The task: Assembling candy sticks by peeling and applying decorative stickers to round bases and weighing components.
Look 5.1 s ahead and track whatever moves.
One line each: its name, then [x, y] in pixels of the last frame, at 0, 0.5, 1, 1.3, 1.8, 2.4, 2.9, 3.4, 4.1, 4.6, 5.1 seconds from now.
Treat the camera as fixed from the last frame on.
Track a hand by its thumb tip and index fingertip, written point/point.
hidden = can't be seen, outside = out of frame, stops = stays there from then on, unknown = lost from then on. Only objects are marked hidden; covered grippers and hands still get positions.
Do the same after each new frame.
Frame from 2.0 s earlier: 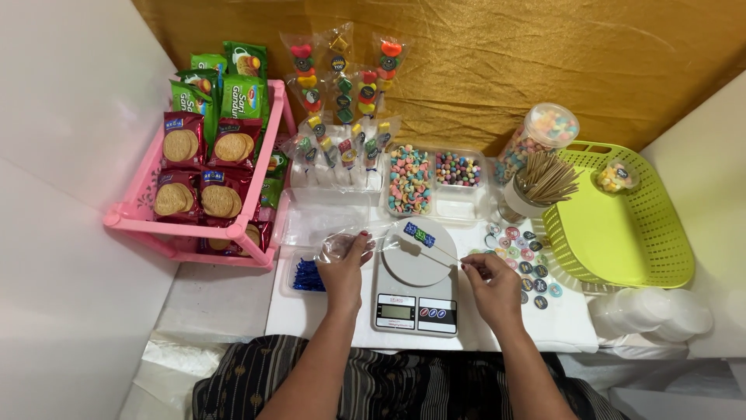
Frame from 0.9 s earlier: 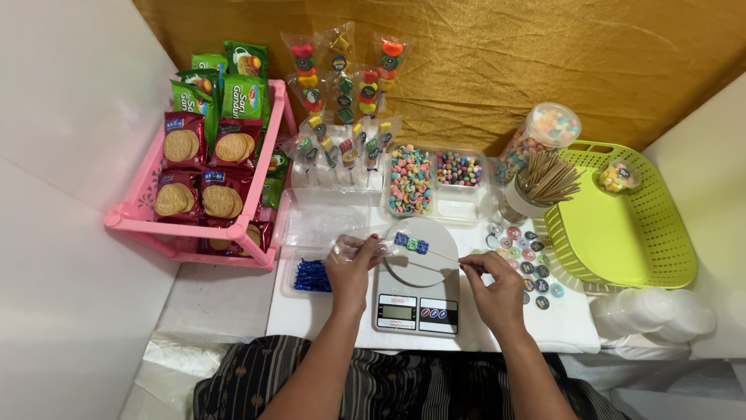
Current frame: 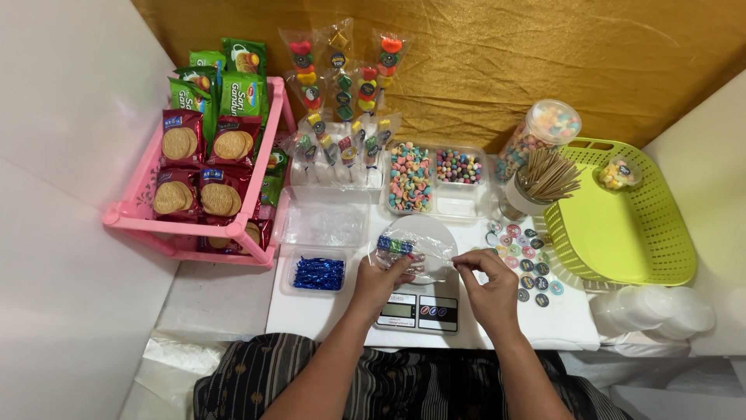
skewer with blue and green candies: [397, 246] [394, 247] [386, 252] [392, 254] [395, 255] [416, 239] stops
left hand: [412, 258]/[405, 253] [411, 257]/[407, 256] [414, 252]/[414, 256] [423, 258]/[419, 260] [419, 258]/[419, 262] [398, 264]/[399, 265] [309, 273]/[316, 266] [311, 272]/[320, 268] [309, 263]/[321, 249] [295, 263]/[308, 258] [318, 276]/[318, 282]
right hand: [458, 267]/[452, 260] [456, 270]/[456, 266] [447, 274]/[450, 269] [448, 265]/[452, 243] [433, 273]/[432, 251] [445, 269]/[447, 251] [446, 265]/[448, 248] [449, 266]/[447, 252] stops

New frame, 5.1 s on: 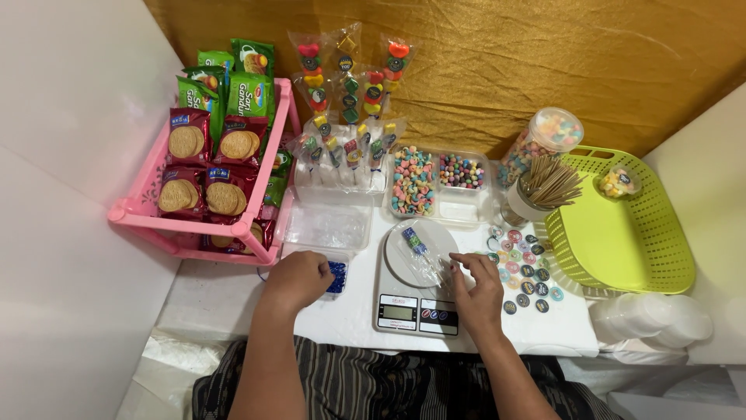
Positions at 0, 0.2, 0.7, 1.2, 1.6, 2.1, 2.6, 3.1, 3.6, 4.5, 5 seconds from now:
blue twist tie: hidden hidden [334, 270] [337, 264] [422, 275] [438, 270] [444, 276] [445, 271] [441, 272] hidden hidden
left hand: [323, 275]/[323, 281] [326, 277]/[322, 284] [325, 283]/[326, 285] [331, 272]/[337, 268] [413, 279]/[416, 276] [428, 283]/[429, 282] [432, 283]/[433, 284] [396, 271]/[404, 265] [388, 268]/[391, 264] [394, 268]/[407, 265] [402, 266]/[406, 271]
right hand: [455, 267]/[450, 256] [456, 267]/[451, 256] [457, 268]/[451, 257] [455, 267]/[449, 256] [424, 282]/[421, 268] [436, 280]/[434, 276] [451, 268]/[453, 265] [470, 263]/[472, 260] [461, 265]/[465, 262] [444, 280]/[453, 257] [439, 281]/[445, 262]

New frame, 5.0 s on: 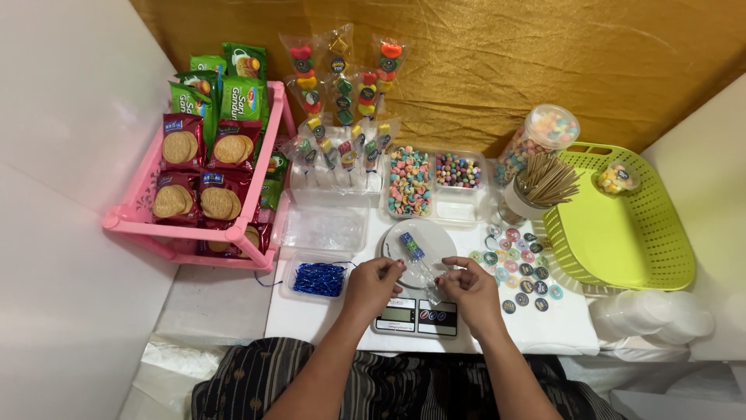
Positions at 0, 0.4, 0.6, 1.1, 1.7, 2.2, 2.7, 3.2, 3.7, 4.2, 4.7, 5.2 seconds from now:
skewer with blue and green candies: [413, 247] [398, 244] [400, 244] [413, 247] [419, 251] [444, 243] [425, 247] [428, 250] [426, 247] [445, 273] [437, 269] [429, 259]
small clear plastic bag: [420, 259] [406, 255] [407, 253] [415, 255] [420, 255] [441, 249] [425, 252] [426, 253] [425, 251] [440, 273] [436, 267] [429, 261]
blue twist tie: hidden hidden hidden hidden hidden [417, 256] [425, 272] [424, 271] [423, 270] hidden hidden hidden
left hand: [399, 267]/[403, 273] [405, 264]/[404, 265] [406, 268]/[405, 264] [415, 274]/[413, 267] [417, 276]/[418, 269] [421, 277]/[423, 270] [423, 278]/[423, 276] [422, 278]/[421, 272] [421, 277]/[419, 280] [420, 286]/[422, 286] [412, 280]/[413, 281] [411, 278]/[413, 278]
right hand: [437, 282]/[442, 262] [425, 287]/[429, 262] [427, 281]/[428, 268] [430, 280]/[432, 270] [425, 284]/[424, 272] [444, 273]/[441, 265] [432, 278]/[430, 266] [428, 281]/[425, 262] [426, 279]/[429, 262] [462, 259]/[459, 256] [462, 259]/[457, 247] [462, 259]/[455, 244]

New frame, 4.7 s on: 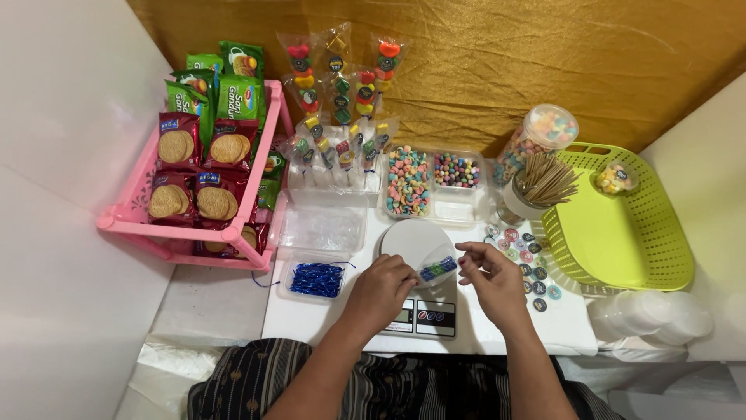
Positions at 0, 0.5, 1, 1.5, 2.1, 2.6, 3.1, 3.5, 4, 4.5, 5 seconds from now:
skewer with blue and green candies: [437, 270] [430, 259] [434, 259] [440, 259] [442, 253] [439, 247] [446, 250] [455, 258] [479, 303] [482, 310] [463, 275]
small clear plastic bag: [436, 267] [430, 262] [433, 261] [438, 259] [439, 254] [437, 249] [443, 252] [453, 258] [477, 303] [480, 310] [461, 276]
blue twist tie: hidden hidden [419, 274] [418, 263] [421, 268] [426, 270] [429, 273] [431, 273] [450, 307] [451, 312] [435, 282]
left hand: [412, 281]/[414, 282] [411, 278]/[413, 279] [418, 277]/[417, 277] [416, 272]/[417, 279] [422, 273]/[420, 269] [422, 275]/[416, 270] [424, 276]/[420, 273] [426, 285]/[427, 279] [444, 318]/[444, 309] [445, 316]/[448, 314] [437, 292]/[432, 285]
right hand: [462, 259]/[457, 247] [463, 260]/[455, 244] [426, 279]/[431, 280] [427, 279]/[426, 282] [433, 277]/[431, 275] [435, 280]/[431, 276] [434, 282]/[433, 274] [435, 278]/[435, 270] [450, 312]/[450, 285] [446, 301]/[447, 304] [440, 284]/[437, 282]

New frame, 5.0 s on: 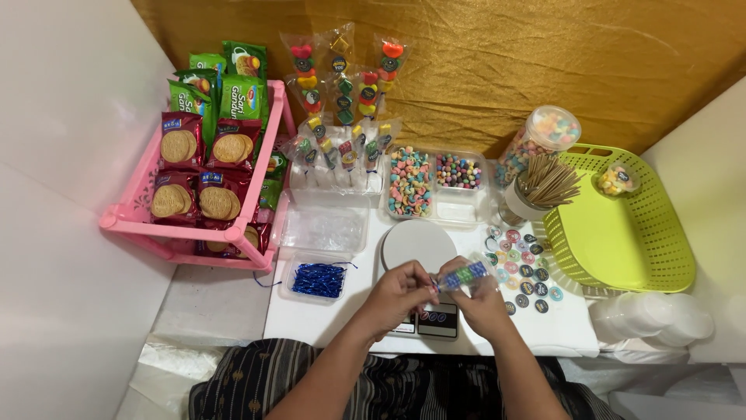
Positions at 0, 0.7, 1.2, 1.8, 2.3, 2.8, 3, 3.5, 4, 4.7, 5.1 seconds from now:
skewer with blue and green candies: [464, 275] [435, 242] [442, 247] [461, 278] [478, 292] [450, 248] [450, 247] [454, 250] [445, 251] [437, 246] [429, 242]
small clear plastic bag: [462, 276] [433, 245] [439, 249] [459, 279] [475, 293] [448, 251] [448, 249] [451, 253] [444, 255] [436, 253] [429, 251]
blue twist tie: [436, 282] [425, 267] [428, 270] [440, 286] [449, 303] [432, 274] [432, 273] [435, 273] [435, 277] [432, 274] [430, 270]
left hand: [437, 292]/[432, 285] [412, 270]/[412, 266] [420, 274]/[419, 265] [435, 293]/[435, 291] [444, 308]/[444, 300] [424, 278]/[425, 270] [425, 276]/[426, 270] [428, 279]/[427, 275] [431, 281]/[434, 272] [432, 280]/[430, 269] [424, 276]/[426, 269]
right hand: [440, 284]/[437, 282] [440, 283]/[435, 281] [439, 281]/[436, 277] [443, 276]/[445, 269] [450, 299]/[445, 282] [440, 285]/[438, 281] [438, 283]/[439, 276] [439, 282]/[442, 271] [442, 285]/[443, 274] [442, 280]/[440, 272] [440, 276]/[438, 267]

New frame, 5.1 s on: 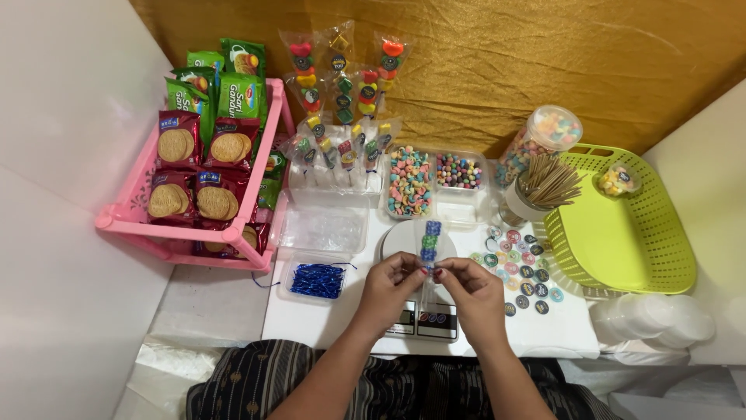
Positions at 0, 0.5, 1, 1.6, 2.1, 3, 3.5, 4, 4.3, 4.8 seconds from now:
skewer with blue and green candies: [429, 241] [435, 246] [438, 246] [440, 250] [427, 238] [436, 258] [421, 269] [409, 259] [400, 252] [412, 262]
small clear plastic bag: [429, 251] [433, 254] [436, 254] [439, 254] [426, 249] [436, 266] [424, 277] [412, 267] [404, 262] [413, 267]
blue twist tie: [429, 270] [429, 273] [433, 274] [433, 272] [426, 266] [436, 278] [426, 289] [418, 279] [414, 273] [421, 283]
left hand: [423, 276]/[425, 268] [421, 279]/[426, 273] [426, 281]/[431, 271] [425, 279]/[428, 269] [421, 273]/[424, 262] [430, 279]/[424, 275] [417, 261]/[415, 257] [397, 249]/[402, 246] [387, 246]/[392, 241] [390, 247]/[402, 245]
right hand: [440, 275]/[437, 267] [442, 276]/[440, 272] [439, 283]/[440, 276] [438, 278]/[434, 272] [436, 279]/[439, 264] [443, 274]/[440, 264] [431, 275]/[427, 271] [425, 285]/[417, 274] [421, 294]/[415, 283] [424, 291]/[422, 280]

